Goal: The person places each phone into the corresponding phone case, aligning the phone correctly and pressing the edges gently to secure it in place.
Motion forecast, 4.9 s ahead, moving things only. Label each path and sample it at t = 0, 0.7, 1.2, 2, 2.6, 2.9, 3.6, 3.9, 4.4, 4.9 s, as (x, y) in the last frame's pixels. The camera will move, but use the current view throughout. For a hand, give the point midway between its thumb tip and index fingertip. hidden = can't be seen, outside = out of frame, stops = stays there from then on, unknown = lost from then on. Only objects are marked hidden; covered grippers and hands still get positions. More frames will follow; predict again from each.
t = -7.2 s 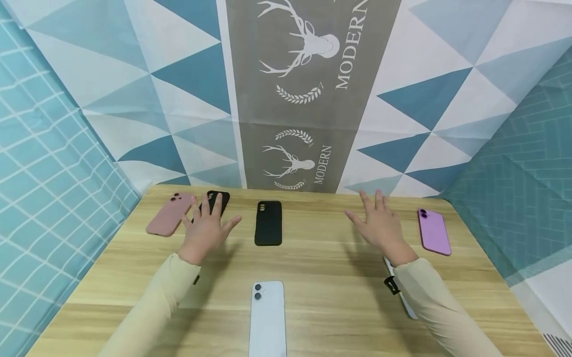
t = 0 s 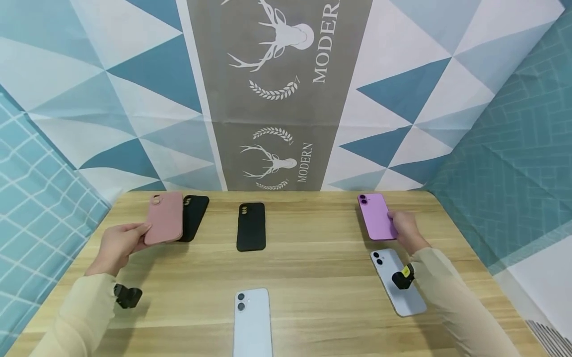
pink phone case: (164, 218) (177, 218) (190, 219) (218, 216) (237, 219) (246, 220) (257, 220) (260, 221) (265, 222) (271, 222)
purple phone: (378, 216) (363, 217) (353, 220) (336, 219) (326, 220) (324, 221) (317, 222) (314, 222) (309, 223) (306, 224)
left hand: (139, 226) (152, 226) (166, 226) (196, 223) (216, 225) (226, 224) (237, 225) (240, 226) (246, 227) (253, 226)

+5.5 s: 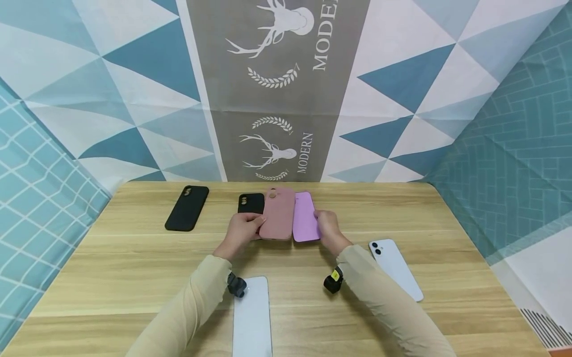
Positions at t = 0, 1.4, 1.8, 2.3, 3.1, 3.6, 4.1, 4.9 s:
pink phone case: (277, 213) (287, 214) (290, 215) (292, 216) (294, 216) (295, 217) (295, 223) (291, 231)
purple phone: (304, 216) (304, 217) (304, 217) (302, 217) (296, 218) (295, 218) (295, 223) (291, 231)
left hand: (259, 218) (270, 221) (273, 223) (275, 224) (278, 227) (278, 223) (261, 209) (264, 219)
right hand: (309, 215) (304, 214) (303, 214) (302, 211) (297, 209) (296, 214) (291, 216) (285, 223)

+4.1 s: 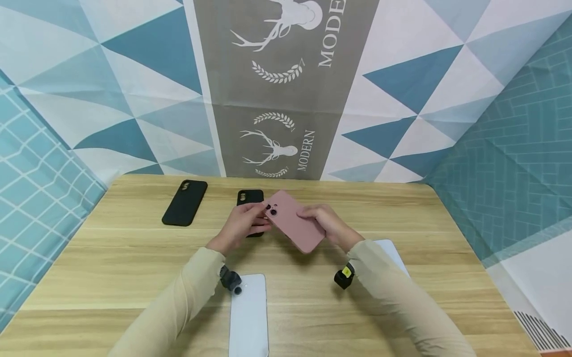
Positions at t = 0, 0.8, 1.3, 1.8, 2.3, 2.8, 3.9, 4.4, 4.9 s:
pink phone case: (295, 221) (291, 230) (290, 228) (272, 206) (270, 204) (271, 206) (272, 202) (268, 206) (280, 223)
purple phone: (295, 221) (291, 230) (290, 228) (272, 207) (270, 205) (271, 207) (272, 203) (268, 206) (280, 223)
left hand: (261, 207) (265, 217) (261, 216) (243, 206) (240, 206) (240, 207) (267, 214) (256, 212) (265, 225)
right hand: (292, 214) (285, 221) (285, 216) (294, 215) (294, 219) (295, 219) (287, 214) (295, 210) (286, 199)

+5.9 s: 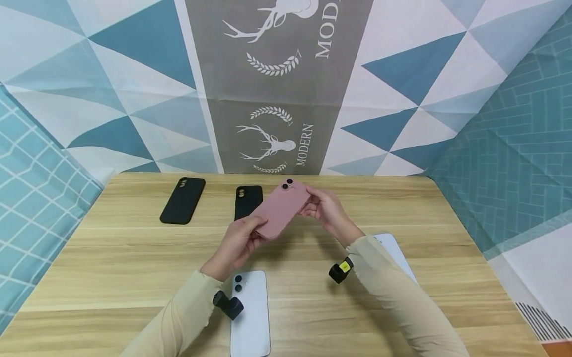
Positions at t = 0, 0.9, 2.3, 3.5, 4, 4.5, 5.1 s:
pink phone case: (280, 209) (278, 205) (266, 200) (292, 195) (299, 197) stops
purple phone: (280, 209) (278, 205) (266, 200) (292, 195) (299, 197) stops
left hand: (260, 217) (251, 207) (278, 210) (267, 209) (272, 210) (278, 214) (279, 218)
right hand: (298, 192) (303, 199) (290, 207) (301, 203) (291, 207) (286, 211) (284, 212)

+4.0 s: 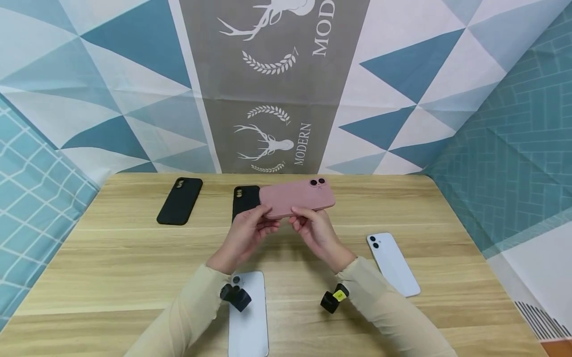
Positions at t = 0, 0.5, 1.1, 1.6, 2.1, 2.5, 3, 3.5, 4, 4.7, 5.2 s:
pink phone case: (297, 197) (298, 198) (295, 198) (293, 197) (290, 203) (291, 205) (291, 203) (292, 205) (311, 202) (344, 191) (351, 197)
purple phone: (297, 197) (298, 198) (295, 198) (293, 197) (290, 203) (291, 205) (291, 203) (292, 205) (311, 202) (344, 191) (351, 197)
left hand: (270, 210) (275, 215) (277, 218) (278, 223) (270, 218) (273, 223) (274, 222) (268, 221) (217, 201) (168, 196) (165, 201)
right hand: (289, 207) (284, 212) (282, 213) (281, 217) (291, 219) (295, 213) (299, 206) (300, 208) (318, 202) (352, 191) (359, 195)

